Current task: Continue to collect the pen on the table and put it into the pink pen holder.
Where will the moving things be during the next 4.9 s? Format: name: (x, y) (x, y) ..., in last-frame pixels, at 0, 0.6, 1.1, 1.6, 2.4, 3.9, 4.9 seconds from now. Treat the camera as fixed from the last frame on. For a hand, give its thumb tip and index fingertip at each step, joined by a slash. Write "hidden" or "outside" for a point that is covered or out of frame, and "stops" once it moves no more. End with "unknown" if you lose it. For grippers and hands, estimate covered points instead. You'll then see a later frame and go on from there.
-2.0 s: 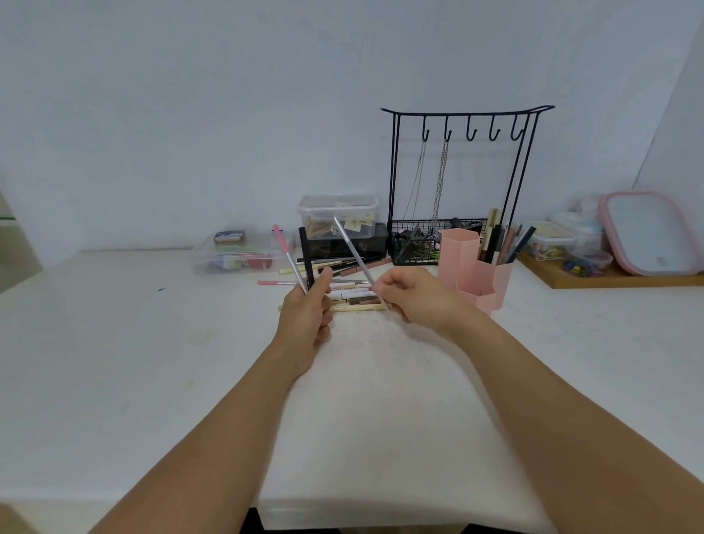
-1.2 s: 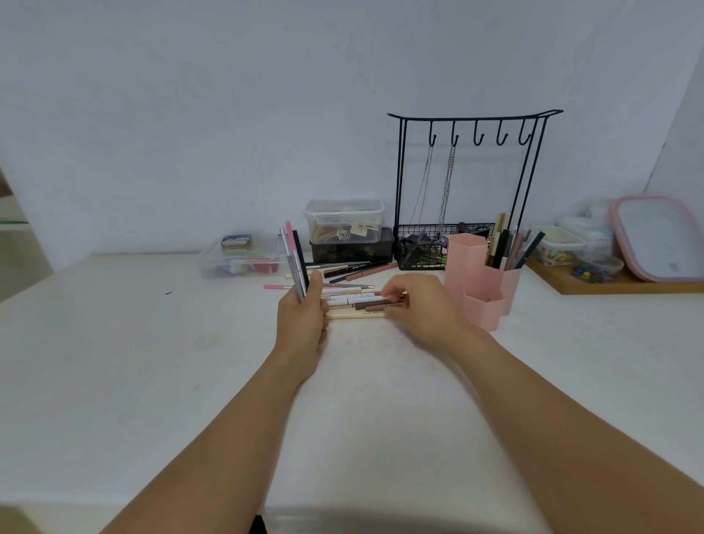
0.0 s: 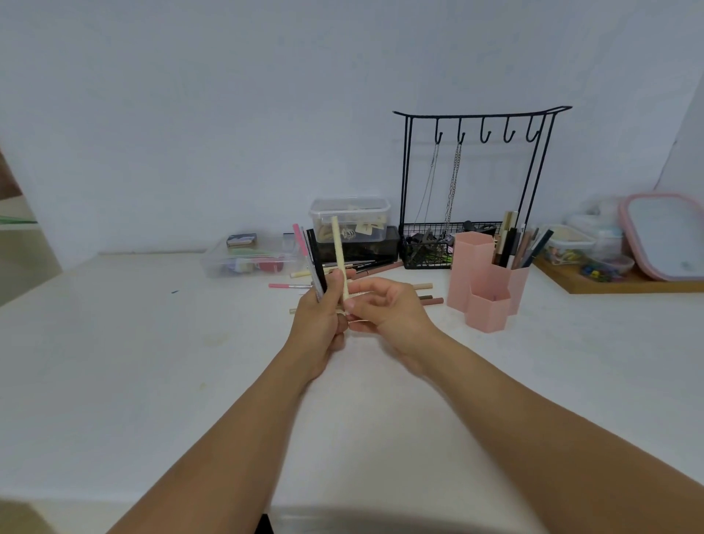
cream pen: (340, 262) (314, 272) (307, 269) hidden hidden hidden hidden
rose-brown pen: (429, 302) (409, 307) (395, 311) (368, 255) (305, 267) (340, 267) (319, 268)
dark taupe pen: (380, 303) (380, 303) (380, 303) (383, 304) (387, 305) (319, 267) (310, 268)
left hand: (341, 269)/(357, 279) (341, 280)/(344, 299) (330, 274)/(329, 310) (372, 286)/(359, 302) (336, 270)/(330, 306) (353, 282)/(357, 300) (341, 276)/(340, 297)
right hand: (346, 307)/(344, 294) (358, 303)/(360, 298) (426, 307)/(416, 309) (362, 280)/(358, 279) (418, 297)/(413, 292) (344, 320)/(349, 312) (403, 299)/(398, 299)

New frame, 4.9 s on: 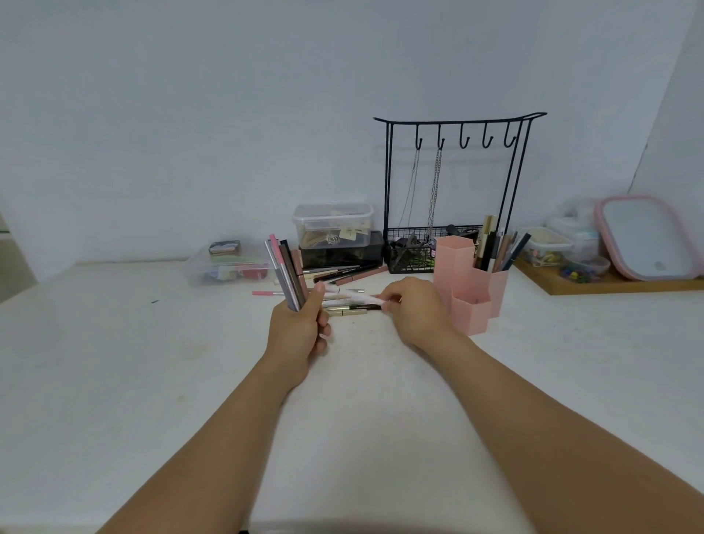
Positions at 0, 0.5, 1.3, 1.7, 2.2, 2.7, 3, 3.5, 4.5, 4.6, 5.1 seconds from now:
bunch of assorted pens: (289, 277) (300, 279) (291, 277) (293, 278) (284, 281) (285, 278) (285, 277) (287, 277) (275, 277) (277, 278) (284, 277)
white pen with thin band: (357, 295) (314, 280) (295, 278) (300, 278) (285, 277) (288, 277) (288, 277) (290, 277) (281, 278) (281, 279) (289, 278)
black and gold pen: (357, 308) (358, 309) (359, 309) (333, 276) (304, 296) (297, 281) (296, 280) (299, 282) hidden hidden hidden
beige pen with dark band: (343, 314) (343, 314) (343, 314) (343, 314) (343, 314) (341, 315) (345, 304) (313, 264) (277, 258) (278, 258) (287, 259)
white pen with lettering: hidden hidden hidden hidden (333, 303) (333, 303) hidden hidden (340, 313) (342, 313) (323, 275)
left hand: (324, 283)/(323, 303) (347, 293)/(341, 306) (320, 283)/(315, 305) (335, 283)/(327, 308) (316, 292)/(320, 301) (316, 283)/(310, 304) (319, 280)/(310, 307) (341, 289)/(321, 309) (310, 282)/(305, 308) (310, 281)/(309, 309) (337, 288)/(326, 294)
right hand: (387, 304)/(382, 304) (328, 334)/(330, 332) (398, 307)/(390, 309) (332, 304)/(330, 304) (345, 305)/(344, 301) (361, 316)/(358, 311) (377, 309)/(373, 318) (319, 324)/(318, 328) (364, 309)/(361, 310) (365, 309)/(365, 311) (329, 309)/(320, 309)

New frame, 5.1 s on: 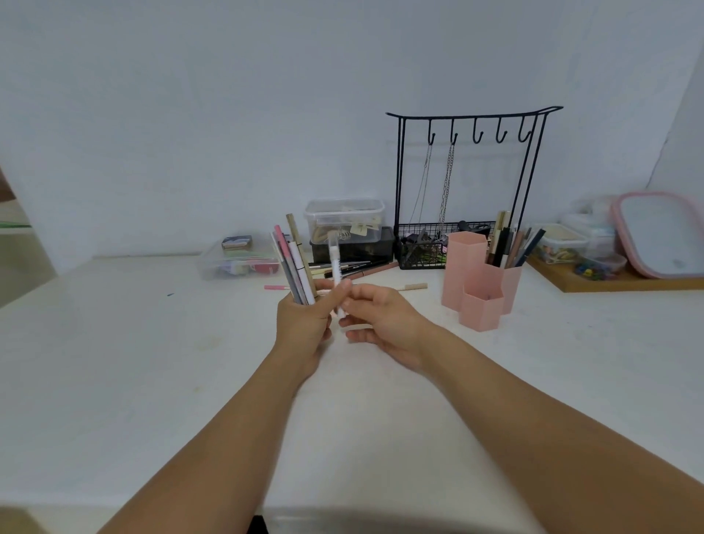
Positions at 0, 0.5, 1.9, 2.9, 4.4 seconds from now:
bunch of assorted pens: (297, 271) (293, 272) (295, 271) (287, 275) (372, 283)
white pen with lettering: (336, 270) (306, 280) hidden hidden hidden
long tan pen: (406, 287) hidden (340, 277) (307, 273) hidden
left hand: (349, 282)/(339, 288) (327, 287)/(328, 289) (342, 275)/(336, 295) (326, 278)/(333, 292) (384, 330)/(379, 319)
right hand: (341, 303)/(332, 303) (391, 293)/(389, 267) (342, 292)/(337, 289) (388, 303)/(383, 306) (350, 285)/(351, 289)

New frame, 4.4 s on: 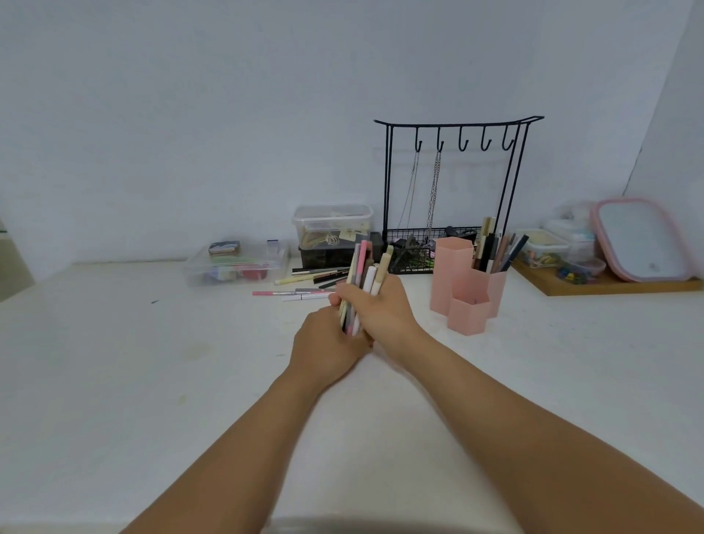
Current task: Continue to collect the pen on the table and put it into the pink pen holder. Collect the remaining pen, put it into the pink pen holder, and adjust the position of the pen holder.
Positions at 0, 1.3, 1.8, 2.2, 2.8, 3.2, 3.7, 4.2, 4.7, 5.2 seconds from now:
bunch of assorted pens: (361, 288) (447, 254) (436, 195) (413, 193) (403, 218) (416, 229) (418, 243) stops
left hand: (373, 335)/(368, 325) (361, 316)/(351, 316) (357, 314)/(350, 315) (356, 313)/(349, 315) (353, 312)/(349, 314) (354, 311)/(349, 314) (352, 311)/(348, 314) (312, 302)/(313, 293) (287, 310)/(290, 296) (292, 307)/(294, 297)
right hand: (338, 291)/(339, 295) (424, 257)/(425, 250) (423, 195)/(421, 188) (403, 194)/(403, 187) (396, 232)/(399, 230) (397, 242)/(404, 222) (373, 273)/(379, 266) (347, 318)/(346, 293) (305, 299)/(327, 266) (297, 294)/(333, 269)

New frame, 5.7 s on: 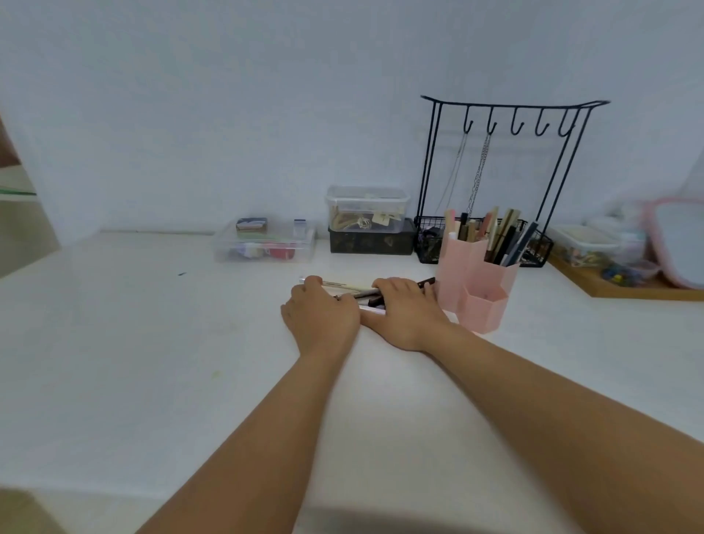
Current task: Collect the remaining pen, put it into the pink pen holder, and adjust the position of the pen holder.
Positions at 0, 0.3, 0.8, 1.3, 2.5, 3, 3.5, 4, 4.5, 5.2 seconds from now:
black pen with lettering: hidden hidden hidden (359, 295) (322, 245) (362, 247) (314, 246) (328, 244) (354, 249) (324, 246)
white capped pen: hidden hidden hidden hidden (381, 263) (370, 263) (309, 260) (327, 259) (339, 262) (317, 258)
pink and silver pen: (346, 274) (346, 274) (346, 274) (346, 274) (346, 274) (346, 274) (381, 322) (405, 251) (357, 250) (330, 230)
pale yellow pencil: (343, 286) (357, 291) (364, 288) hidden (404, 251) stops
black pen: (361, 294) (355, 298) (360, 294) hidden (364, 269) stops
slim gray pencil: hidden (370, 302) (369, 299) hidden (382, 285) stops
left hand: (339, 297)/(319, 281) (342, 303)/(329, 278) (350, 301)/(332, 278) (351, 264)/(373, 289) (325, 272)/(345, 280) (361, 266)/(371, 294) (324, 262)/(328, 289) (351, 259)/(351, 280) (353, 270)/(355, 299) (335, 262)/(336, 288)
right hand: (353, 308)/(372, 287) (357, 311)/(371, 292) (367, 303)/(386, 281) (349, 317)/(349, 262) (389, 269)/(385, 275) (366, 290)/(360, 294) (381, 325)/(389, 326) (376, 280)/(372, 292) (359, 317)/(352, 320) (397, 303)/(399, 310)

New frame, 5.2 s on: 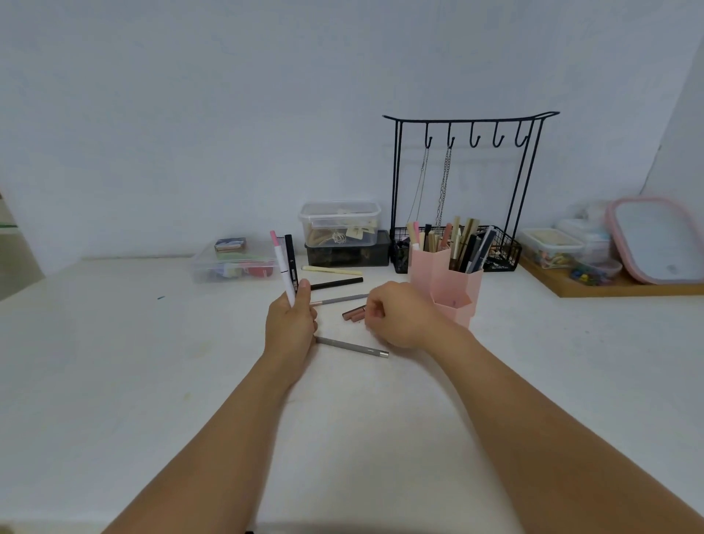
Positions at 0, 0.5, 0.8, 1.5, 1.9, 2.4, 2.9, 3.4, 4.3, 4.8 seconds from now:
black pen with lettering: (293, 264) (293, 266) (326, 286) (320, 271) (302, 265) (320, 264) (332, 260) (304, 262) (336, 264) (292, 263)
white capped pen: (286, 276) (290, 278) (319, 284) (313, 281) (293, 278) (307, 278) (324, 286) (294, 279) (318, 282) (283, 279)
pink and silver pen: (279, 253) (282, 249) (323, 246) (307, 251) (291, 244) (311, 242) (328, 245) (296, 241) (333, 243) (276, 243)
gray pen with silver tip: (352, 347) (357, 302) (333, 277) (318, 279) (299, 275) (315, 270) (311, 273) (306, 275) hidden hidden
dusty pink pen: (360, 317) (360, 317) (361, 318) (365, 319) (366, 320) (354, 277) (334, 279) (301, 275) (327, 279) (290, 276)
rose-gold pen: (354, 314) (354, 314) (354, 314) (354, 314) (354, 314) (354, 314) (353, 313) (353, 312) (344, 272) (298, 276)
left hand: (305, 279)/(306, 305) (317, 276)/(305, 304) (362, 312)/(340, 319) (337, 293)/(334, 310) (321, 281)/(313, 305) (331, 274)/(332, 306) (346, 301)/(344, 312) (324, 282)/(318, 305) (352, 308)/(344, 314) (325, 287)/(320, 303)
right hand: (367, 316)/(369, 323) (357, 303)/(359, 316) (332, 289)/(328, 291) (343, 285)/(342, 291) (381, 311)/(367, 313) (359, 258)/(358, 255) (337, 277)/(335, 251) (375, 311)/(360, 309) (344, 272)/(343, 258) (363, 293)/(354, 270)

